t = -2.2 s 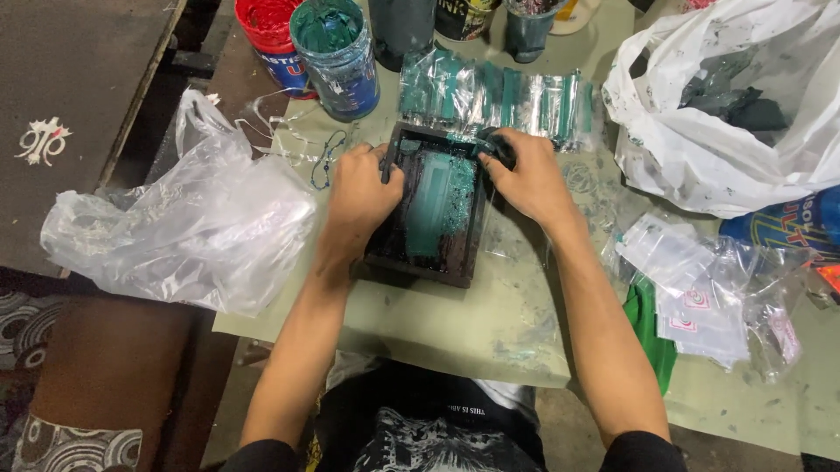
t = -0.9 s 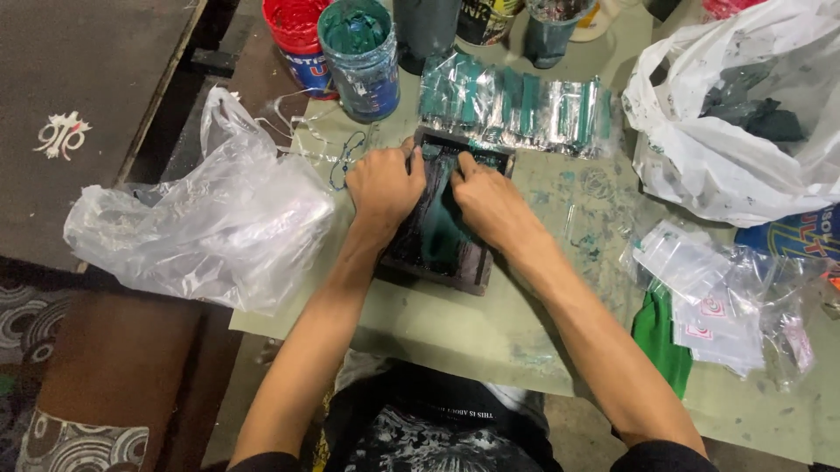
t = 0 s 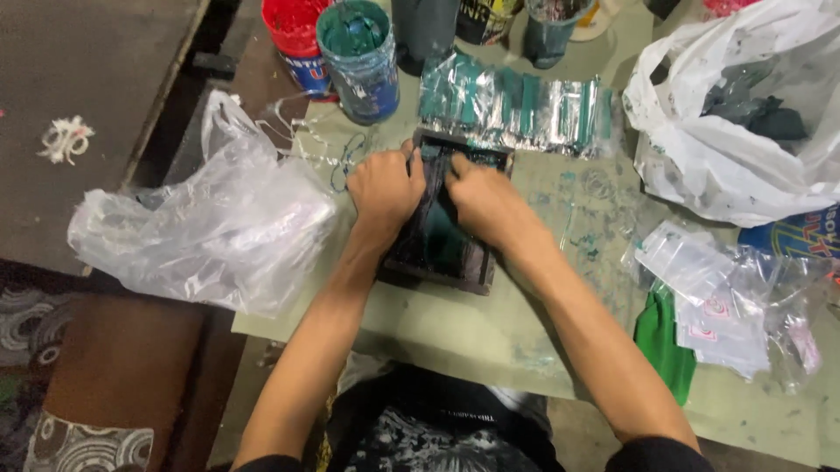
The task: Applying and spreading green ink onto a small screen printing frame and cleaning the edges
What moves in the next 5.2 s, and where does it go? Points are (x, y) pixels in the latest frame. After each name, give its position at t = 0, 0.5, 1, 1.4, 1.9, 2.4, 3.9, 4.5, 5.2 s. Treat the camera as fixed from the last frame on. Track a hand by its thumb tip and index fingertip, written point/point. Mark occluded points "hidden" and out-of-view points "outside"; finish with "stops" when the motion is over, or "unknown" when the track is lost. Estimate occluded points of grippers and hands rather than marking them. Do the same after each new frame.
small black screen printing frame: (444, 211) (444, 209) (445, 208) (447, 210) (447, 206) (445, 207) (402, 173) (391, 157) (482, 200)
small dark ink-stained wiping pad: (453, 165) (461, 183) (451, 202) (564, 145) (561, 134) (467, 142) (557, 135) (449, 172) (600, 119)
left hand: (412, 152)/(406, 156) (410, 151)/(405, 158) (410, 152)/(405, 157) (412, 153)/(407, 154) (410, 153)/(406, 151) (411, 151)/(407, 150) (374, 125)/(369, 108) (359, 117)/(351, 99) (445, 149)/(439, 145)
right hand: (458, 192)/(450, 183) (467, 216)/(461, 218) (454, 225)/(455, 227) (559, 144)/(559, 135) (550, 138)/(552, 128) (465, 172)/(460, 166) (536, 131)/(531, 127) (431, 200)/(433, 193) (617, 120)/(610, 119)

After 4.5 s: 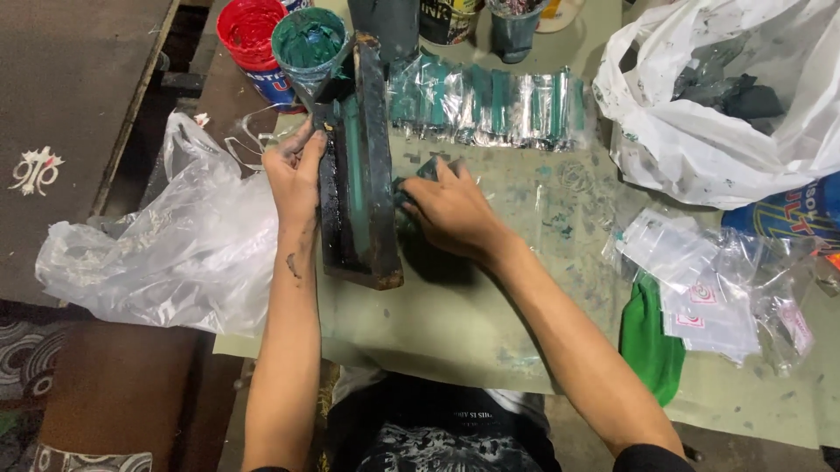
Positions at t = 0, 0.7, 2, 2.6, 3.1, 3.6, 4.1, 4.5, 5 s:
small black screen printing frame: (358, 168) (455, 204) (469, 218) (469, 215) (468, 217) stops
small dark ink-stained wiping pad: (420, 178) (564, 115) (525, 138) (498, 147) (498, 149) (477, 154) (468, 211) (487, 148) (472, 175)
left hand: (321, 130)/(312, 112) (411, 155)/(407, 152) (426, 174)/(413, 170) (431, 163)/(412, 150) (433, 166)/(418, 151) (451, 165)/(452, 123) (447, 166)/(448, 123) stops
right hand: (404, 208)/(406, 200) (581, 114)/(573, 114) (519, 139)/(517, 134) (478, 164)/(479, 158) (478, 167)/(474, 157) (474, 174)/(467, 166) (475, 227)/(465, 224) (485, 166)/(475, 165) (469, 198)/(463, 196)

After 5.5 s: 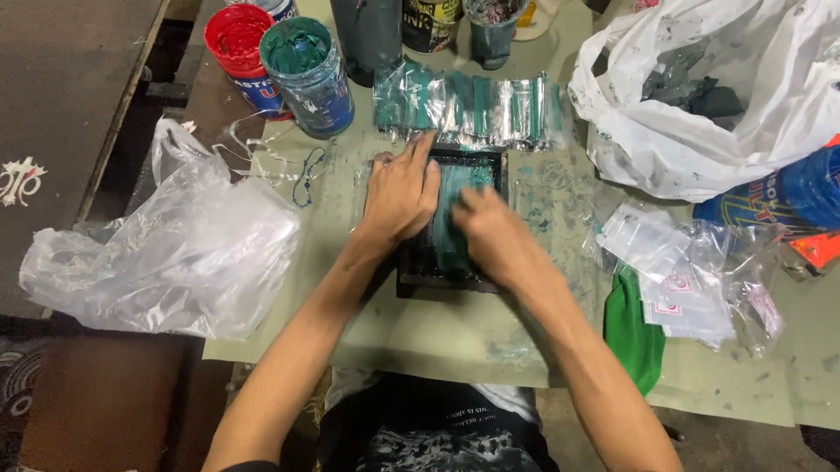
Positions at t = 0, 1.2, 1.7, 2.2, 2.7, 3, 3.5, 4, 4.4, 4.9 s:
small black screen printing frame: (454, 219) (458, 218) (457, 219) (454, 217) (455, 216) (452, 215) (422, 183) (373, 161) (341, 144) (338, 141)
small dark ink-stained wiping pad: (466, 199) (547, 201) (553, 204) (506, 166) (550, 132) (547, 136) (545, 132) (562, 134) (436, 167) (405, 162)
left hand: (436, 165)/(436, 130) (442, 163)/(429, 111) (444, 163)/(430, 114) (416, 162)/(402, 112) (423, 174)/(401, 164) (416, 175)/(404, 164) (376, 145)/(364, 142) (329, 128)/(319, 125) (299, 116)/(287, 113) (296, 114)/(285, 110)
right hand: (471, 216)/(463, 217) (551, 219)/(529, 184) (581, 211)/(563, 201) (500, 177)/(498, 158) (538, 137)/(529, 122) (541, 139)/(528, 118) (543, 136)/(528, 125) (582, 119)/(566, 118) (404, 208)/(394, 170) (380, 205)/(369, 180)

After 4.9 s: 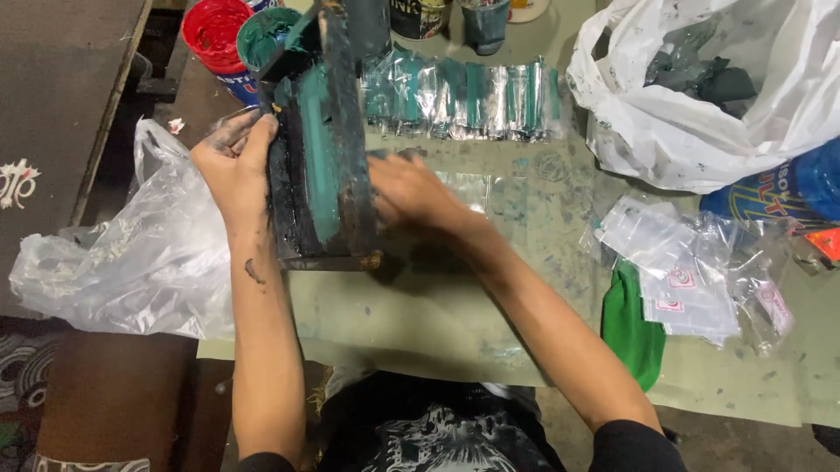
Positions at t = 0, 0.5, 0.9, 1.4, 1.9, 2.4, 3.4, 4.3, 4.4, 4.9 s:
small black screen printing frame: (319, 142) (400, 165) (450, 179) (455, 187) (446, 186) (421, 153) (490, 215) stops
small dark ink-stained wiping pad: (391, 160) (561, 81) (498, 146) (502, 154) (548, 118) (605, 105) (556, 143) (523, 153) (517, 155) (503, 154)
left hand: (272, 115)/(262, 111) (337, 114)/(329, 105) (392, 131)/(376, 112) (395, 133)/(385, 126) (394, 133)/(380, 123) (365, 106)/(352, 98) (444, 179)/(429, 173) (464, 162)/(442, 149) (473, 154)/(464, 128) (487, 167)/(477, 137)
right hand: (367, 205)/(355, 180) (531, 103)/(528, 76) (491, 165)/(493, 138) (494, 175)/(502, 158) (517, 139)/(522, 125) (607, 103)/(601, 104) (540, 147)/(538, 144) (509, 176)/(504, 164) (510, 176)/(502, 164) (507, 172)/(491, 169)

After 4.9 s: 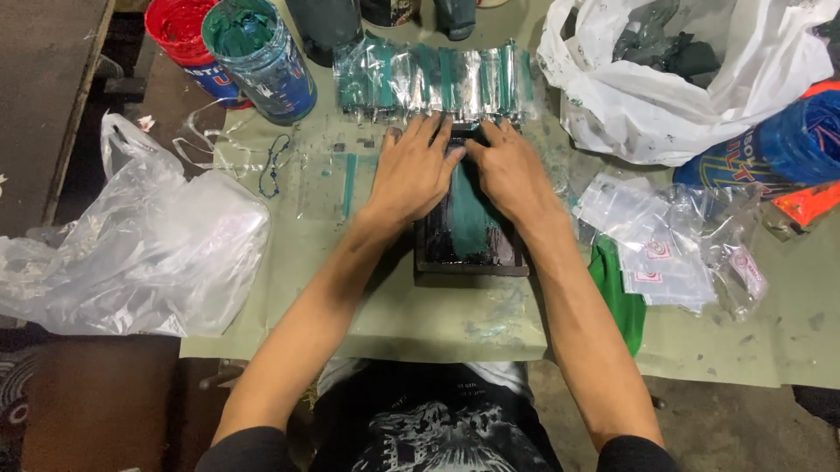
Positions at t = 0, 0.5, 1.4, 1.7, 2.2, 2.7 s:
small dark ink-stained wiping pad: (478, 135) (480, 165) (474, 189) (479, 189) (475, 166) (476, 205)
right hand: (483, 153)/(467, 152) (478, 186)/(468, 183) (476, 210)/(466, 199) (486, 207)/(470, 200) (474, 187)/(461, 175) (484, 229)/(465, 215)

